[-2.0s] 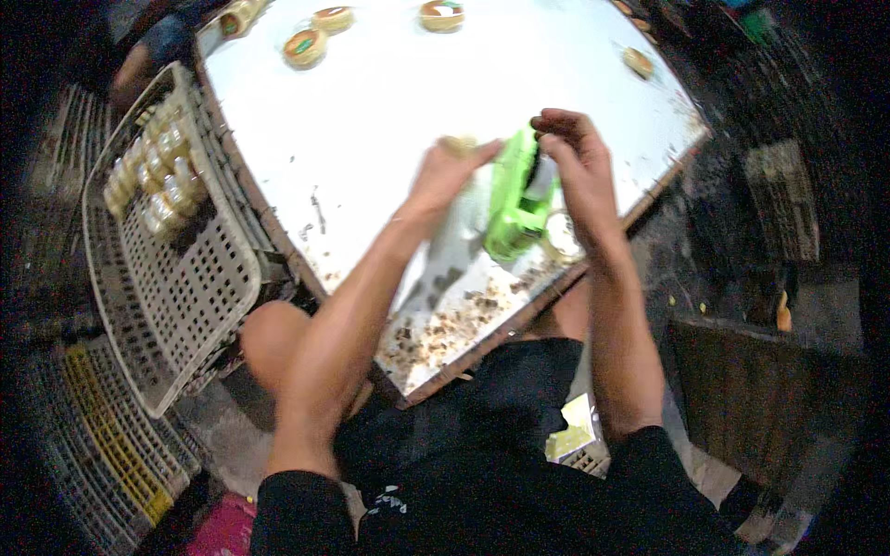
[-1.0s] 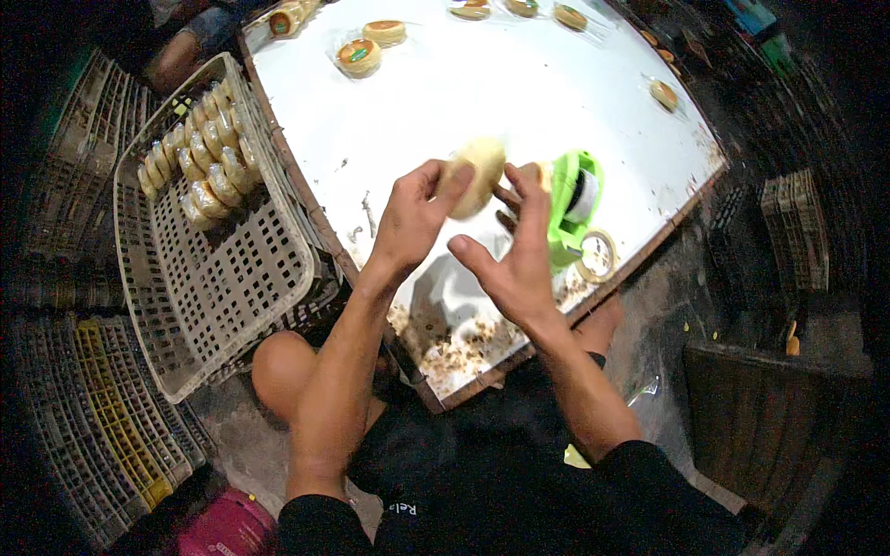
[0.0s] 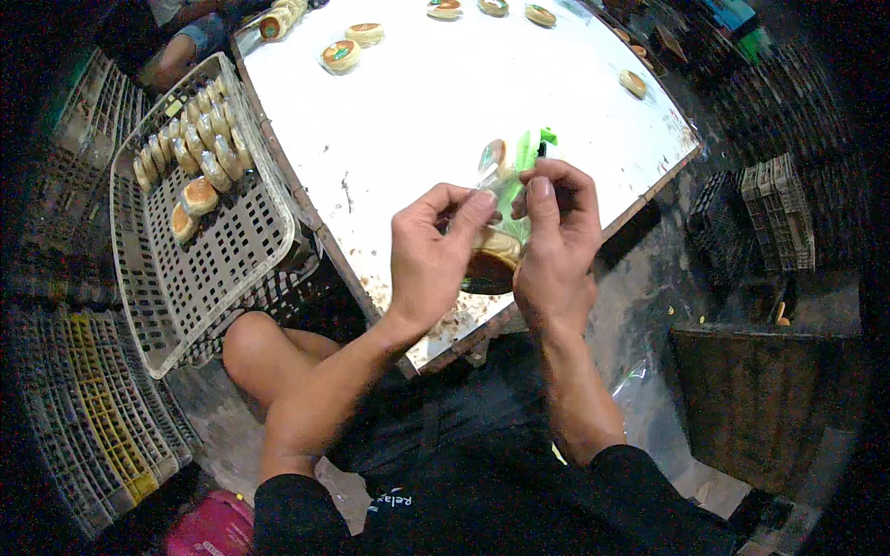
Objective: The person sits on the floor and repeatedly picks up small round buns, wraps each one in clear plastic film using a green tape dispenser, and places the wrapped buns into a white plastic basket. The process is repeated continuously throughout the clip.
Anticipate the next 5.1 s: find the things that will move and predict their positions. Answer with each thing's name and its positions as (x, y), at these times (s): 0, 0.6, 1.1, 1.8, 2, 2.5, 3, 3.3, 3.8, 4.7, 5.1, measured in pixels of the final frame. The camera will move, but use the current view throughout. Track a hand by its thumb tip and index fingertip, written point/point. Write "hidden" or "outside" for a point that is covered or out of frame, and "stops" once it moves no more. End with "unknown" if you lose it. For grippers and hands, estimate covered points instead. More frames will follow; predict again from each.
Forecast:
round bun in clear wrapper: (491, 261) (442, 262) (452, 222) (444, 219) (435, 215) (444, 220) (492, 152) (476, 150) stops
round bun in clear wrapper: (339, 56) (339, 56) (339, 56) (339, 56) (339, 56) (339, 56) (339, 56) (339, 56) (341, 80) (458, 255) (438, 280)
left hand: (487, 200)/(484, 203) (447, 195)/(409, 147) (461, 206)/(443, 202) (431, 178)/(414, 185) (420, 181)/(407, 187) (432, 166)/(421, 166) (489, 128)/(478, 134) (437, 100)/(426, 103) (319, 112)/(307, 126) (368, 191)/(382, 192) (377, 200)/(348, 185)
right hand: (532, 186)/(536, 169) (467, 215)/(466, 190) (481, 207)/(486, 211) (547, 193)/(550, 206) (505, 226)/(497, 240) (462, 204)/(466, 184) (513, 76)/(514, 84) (374, 64)/(384, 52) (335, 97)/(361, 74) (539, 208)/(525, 208) (504, 195)/(493, 192)

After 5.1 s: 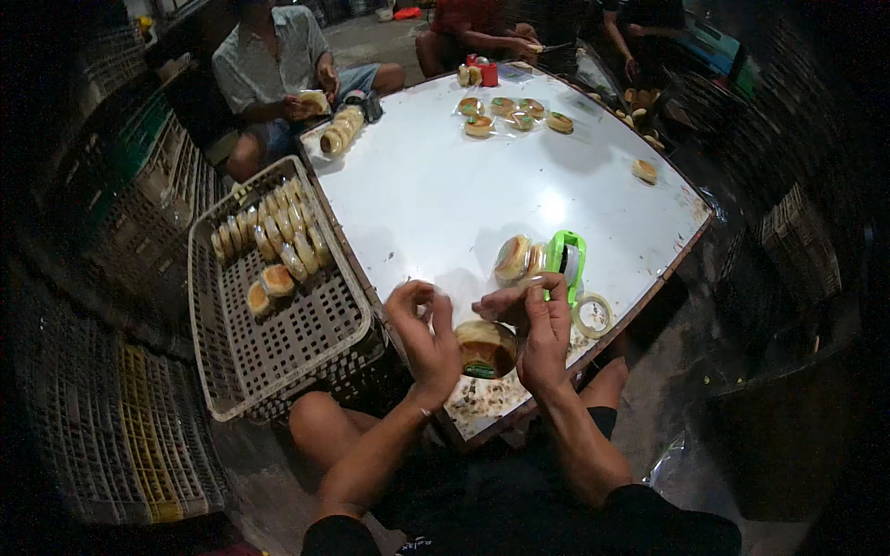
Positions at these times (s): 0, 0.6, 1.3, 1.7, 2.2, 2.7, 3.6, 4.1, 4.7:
round bun in clear wrapper: (485, 349) (450, 321) (468, 343) (473, 320) (475, 310) (483, 342) (498, 253) stops
left hand: (441, 295)/(420, 284) (446, 289)/(440, 281) (466, 311)/(457, 294) (453, 293)/(434, 297) (454, 279)/(441, 285) (464, 296)/(452, 295) (489, 218)/(487, 220) (460, 223)/(448, 223) (465, 229)/(455, 222)
right hand: (530, 289)/(523, 288) (454, 317)/(458, 285) (484, 325)/(484, 310) (531, 286)/(541, 278) (565, 310)/(565, 320) (485, 318)/(486, 305) (450, 169)/(456, 172) (439, 175)/(444, 181) (438, 196)/(448, 186)

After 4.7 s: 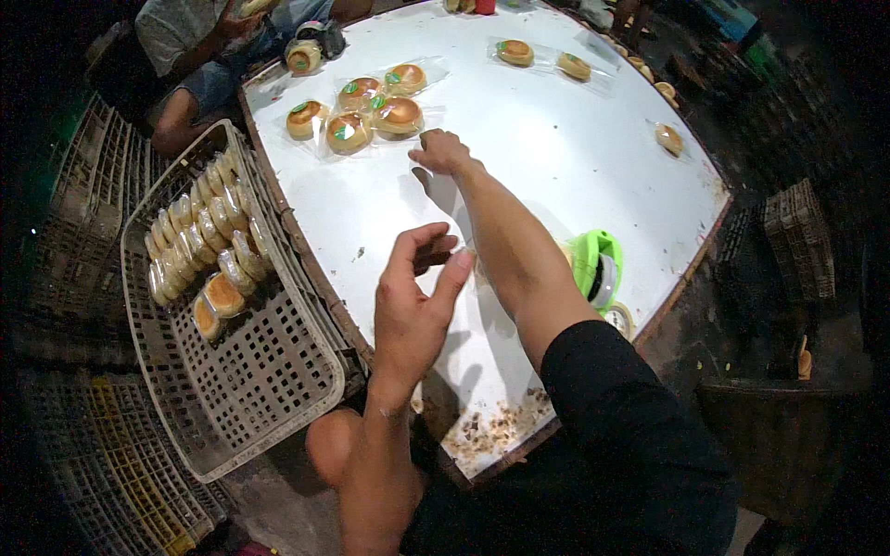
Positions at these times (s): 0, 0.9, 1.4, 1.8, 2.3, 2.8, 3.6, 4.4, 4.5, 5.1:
round bun in clear wrapper: (398, 117) (498, 374) (524, 413) (516, 433) (491, 416) (504, 418) (497, 385) (487, 374) (493, 370) (548, 429)
left hand: (464, 254)/(443, 232) (454, 303)/(459, 294) (449, 357)/(473, 337) (482, 400)/(440, 366) (495, 361)/(489, 347) (514, 364)/(459, 296) (472, 331)/(445, 340) (464, 323)/(445, 330) (477, 325)/(460, 327) (547, 386)/(536, 375)
right hand: (407, 157)/(418, 142) (536, 323)/(535, 305) (584, 340)/(581, 330) (580, 357)/(576, 337) (493, 383)/(500, 342) (515, 372)/(517, 361) (590, 294)/(582, 300) (530, 359)/(519, 354) (538, 391)/(528, 386) (571, 341)/(560, 346)

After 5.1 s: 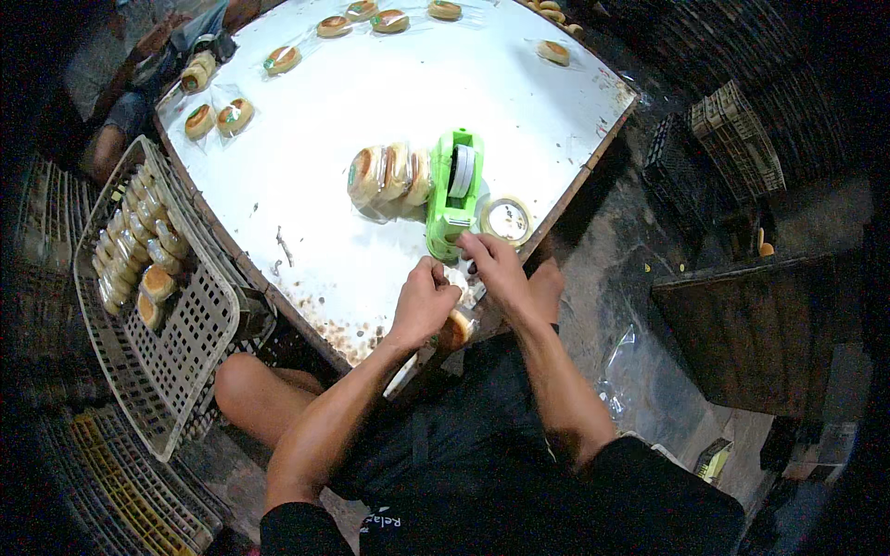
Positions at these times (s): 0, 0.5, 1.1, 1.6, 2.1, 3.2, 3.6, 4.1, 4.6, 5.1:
round bun in clear wrapper: (452, 328) (449, 311) (443, 308) (448, 365) (453, 339) (282, 158) (367, 174) (347, 187) stops
white perforated plastic basket: hidden hidden hidden hidden hidden hidden hidden (645, 507) (651, 484) (641, 329)
left hand: (452, 291)/(439, 282) (445, 268)/(432, 264) (449, 261)/(435, 259) (460, 325)/(442, 315) (435, 299)/(415, 291) (286, 149)/(266, 154) (385, 155)/(334, 163) (236, 174)/(206, 182) (230, 180)/(215, 180) (329, 226)/(305, 193)
right hand: (461, 237)/(460, 250) (464, 235)/(476, 238) (470, 235)/(475, 249) (461, 228)/(457, 238) (458, 260)/(458, 270) (407, 264)/(404, 251) (442, 226)/(483, 189) (679, 467)/(690, 487) (635, 442)/(635, 450) (729, 203)/(714, 208)

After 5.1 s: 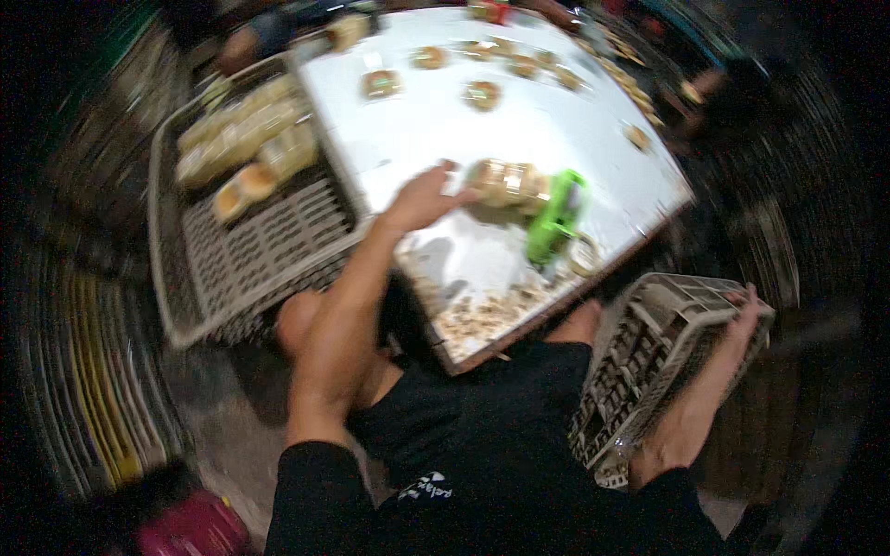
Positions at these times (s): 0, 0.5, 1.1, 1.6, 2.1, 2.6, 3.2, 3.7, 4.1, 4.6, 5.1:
round bun in clear wrapper: hidden hidden hidden hidden (536, 134) (529, 142) (495, 185) (531, 216) (531, 238) (507, 208) (512, 231)
white perforated plastic basket: (665, 373) (470, 160) (253, 200) (243, 189) (235, 168) stops
left hand: (474, 196)/(452, 167) (500, 306)/(503, 271) (500, 311)/(507, 275) (500, 298)/(499, 269) (482, 247)/(465, 216) (480, 167)/(448, 147) (474, 129)/(465, 131) (501, 150)/(509, 159) (515, 176)/(489, 152) (525, 181)/(516, 177) (525, 196)/(493, 147)
right hand: (752, 284)/(740, 288) (553, 377)/(457, 287) (238, 326)/(211, 326) (316, 251)/(302, 236) (283, 204)/(272, 152) (525, 156)/(537, 117) (528, 173)/(533, 154) (580, 196)/(582, 193) (598, 189)/(592, 186) (505, 210)/(511, 186) (529, 212)/(531, 191)

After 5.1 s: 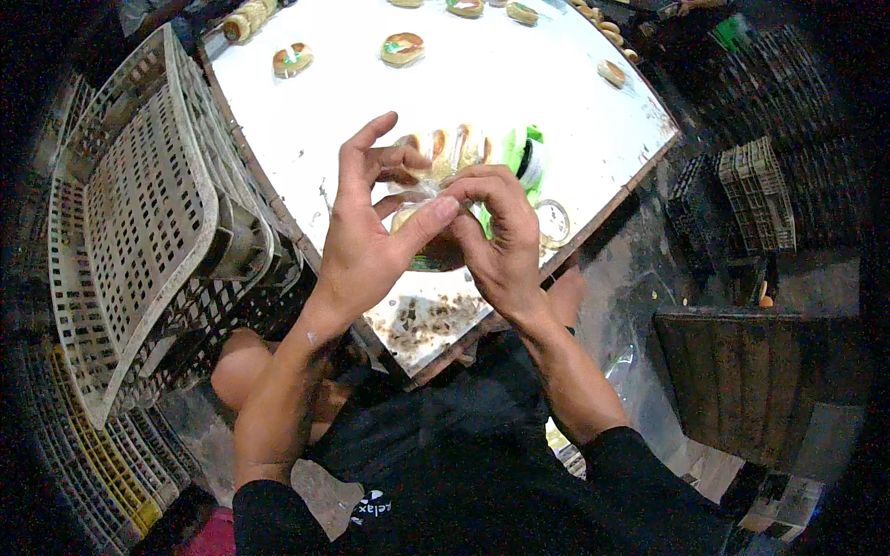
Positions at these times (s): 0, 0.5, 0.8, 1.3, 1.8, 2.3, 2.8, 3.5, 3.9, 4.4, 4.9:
round bun in clear wrapper: (431, 239) (457, 208) (436, 228) (433, 225) (416, 196) (384, 149) (383, 153) stops
round bun in clear wrapper: (402, 49) (402, 49) (402, 49) (402, 49) (402, 49) (405, 46) (360, 117) (478, 260) (473, 236) (428, 239) (438, 265)
left hand: (440, 192)/(389, 128) (452, 194)/(429, 201) (414, 185)/(393, 191) (412, 183)/(398, 190) (393, 156)/(376, 148) (390, 134)/(364, 137) (317, 114)/(323, 128) (439, 167)/(435, 173) (479, 205)/(453, 169) (430, 193)/(430, 179) (440, 197)/(407, 152)
right hand: (454, 208)/(450, 183) (473, 190)/(474, 197) (536, 210)/(552, 205) (503, 231)/(488, 244) (435, 183)/(441, 168) (408, 62)/(433, 50) (397, 158)/(385, 117) (545, 170)/(532, 169) (530, 173)/(508, 175) (444, 205)/(442, 185) (452, 226)/(458, 208)

